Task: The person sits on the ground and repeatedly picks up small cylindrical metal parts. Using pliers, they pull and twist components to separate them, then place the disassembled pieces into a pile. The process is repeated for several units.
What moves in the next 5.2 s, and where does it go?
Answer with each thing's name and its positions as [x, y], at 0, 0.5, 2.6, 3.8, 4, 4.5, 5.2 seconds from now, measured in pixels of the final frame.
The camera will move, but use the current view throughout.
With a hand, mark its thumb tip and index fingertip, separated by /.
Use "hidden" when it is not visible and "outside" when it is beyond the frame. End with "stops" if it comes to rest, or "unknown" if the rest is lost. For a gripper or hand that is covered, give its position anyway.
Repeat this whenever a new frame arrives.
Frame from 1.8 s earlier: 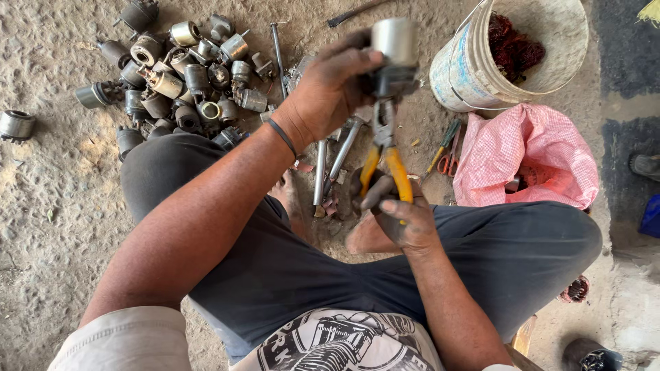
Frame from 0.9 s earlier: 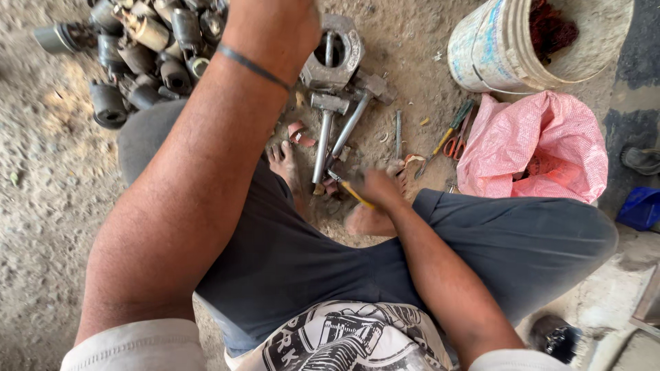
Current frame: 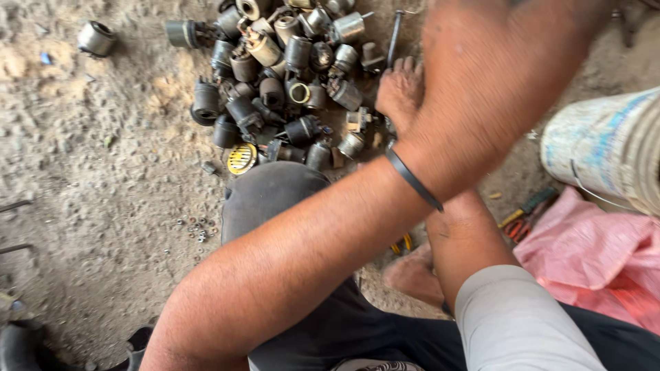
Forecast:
yellow-handled pliers: [402, 243] [402, 243] [402, 243] [402, 243] [402, 243] [393, 250] [456, 245]
silver solenoid with black cap: hidden hidden hidden hidden hidden [563, 55] [556, 70]
left hand: [485, 32]/[525, 31] [445, 62]/[499, 49] unknown
right hand: [385, 89]/[391, 72] [380, 96]/[393, 74] [462, 138]/[474, 123] [442, 142]/[463, 126] [449, 141]/[462, 136] [374, 227]/[402, 220] [435, 238]/[436, 226]

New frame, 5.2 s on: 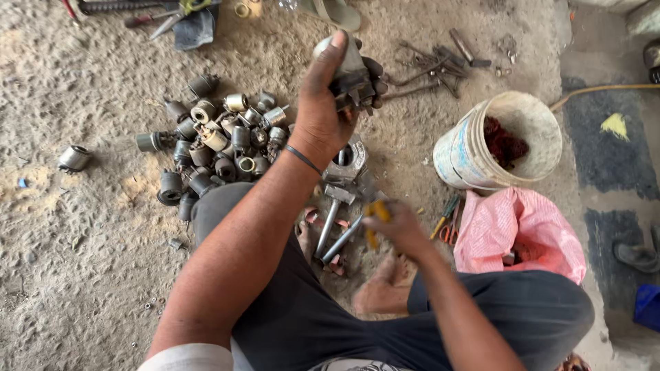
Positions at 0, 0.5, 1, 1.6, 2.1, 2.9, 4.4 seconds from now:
yellow-handled pliers: [375, 212] [383, 210] [379, 204] [394, 206] [392, 213] [385, 213] [404, 244]
silver solenoid with black cap: [346, 70] [360, 105] [378, 123] [413, 125] [419, 129] [404, 132] [411, 157]
left hand: [337, 42]/[356, 48] [365, 86]/[374, 78] [390, 107]/[393, 98] [413, 136]/[414, 94] [412, 134]/[418, 94] [410, 132]/[419, 98] [434, 184]/[426, 136]
right hand: [368, 225]/[368, 219] [367, 247]/[364, 219] [363, 242]/[370, 210] [389, 243]/[374, 228] [405, 258]/[375, 247] [391, 255]/[366, 233] [442, 173]/[424, 169]

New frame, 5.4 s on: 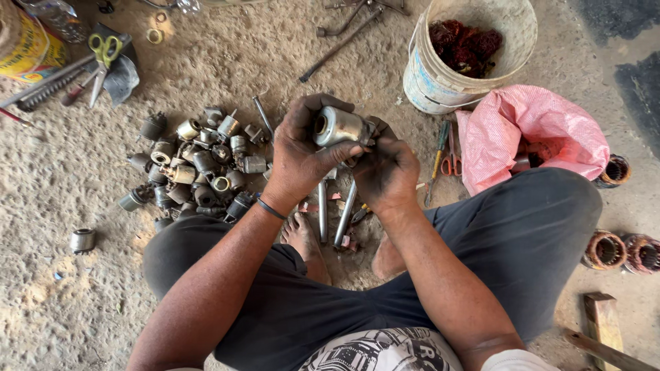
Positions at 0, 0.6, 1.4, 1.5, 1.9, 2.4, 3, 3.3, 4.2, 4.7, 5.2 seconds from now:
silver solenoid with black cap: [343, 129] [343, 128] [341, 129] [340, 128] [337, 127] [334, 121] [331, 118] [329, 119] [330, 117] [329, 116] [331, 121]
left hand: [360, 154]/[341, 107] [358, 152]/[338, 105] [357, 148]/[337, 105] [356, 147]/[337, 105] [353, 145]/[333, 105] [352, 141]/[330, 100] [350, 135]/[326, 96] stops
right hand: [388, 133]/[368, 121] [393, 124]/[368, 123] [392, 131]/[368, 125] [388, 130]/[368, 125] [382, 131]/[367, 128] [385, 129]/[368, 130] [373, 132]/[370, 122] [373, 129]/[367, 119] [378, 133]/[366, 124] stops

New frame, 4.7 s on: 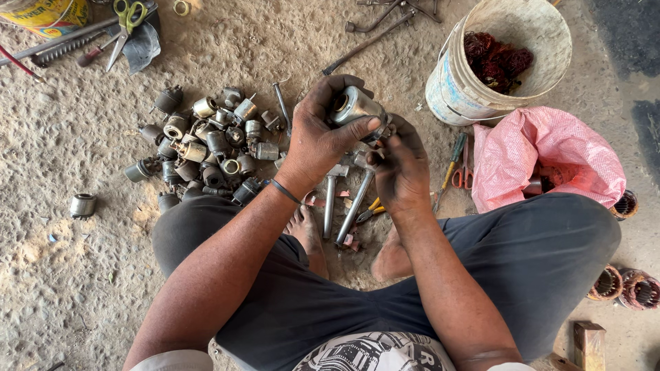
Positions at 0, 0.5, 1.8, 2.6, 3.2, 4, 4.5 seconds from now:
silver solenoid with black cap: [359, 111] [360, 117] [464, 115] [545, 147] [443, 173] [405, 161] [407, 165]
left hand: [380, 126]/[361, 88] [380, 128]/[364, 89] [411, 114]/[431, 144] unknown
right hand: [400, 136]/[389, 121] [403, 135]/[390, 124] [493, 118]/[444, 83] [557, 148]/[527, 146] [453, 178]/[434, 164] [398, 195]/[423, 149] [406, 191]/[426, 156]

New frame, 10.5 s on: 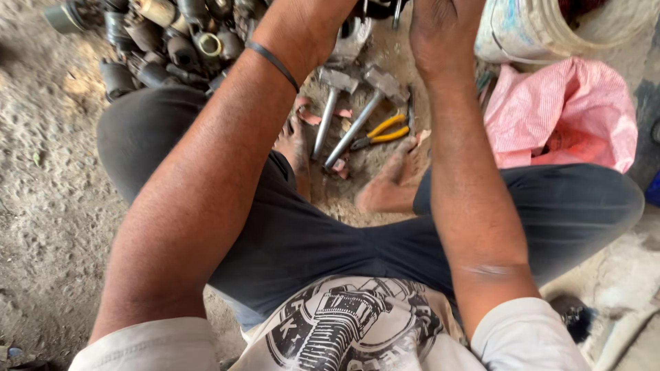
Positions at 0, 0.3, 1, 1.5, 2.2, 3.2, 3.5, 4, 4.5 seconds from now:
yellow-handled pliers: [381, 133] [381, 133] [367, 143] [370, 129] [387, 114] [386, 95] [406, 124] [408, 93] [408, 93]
dull grey solenoid with studs: [376, 6] outside outside outside outside outside outside outside outside

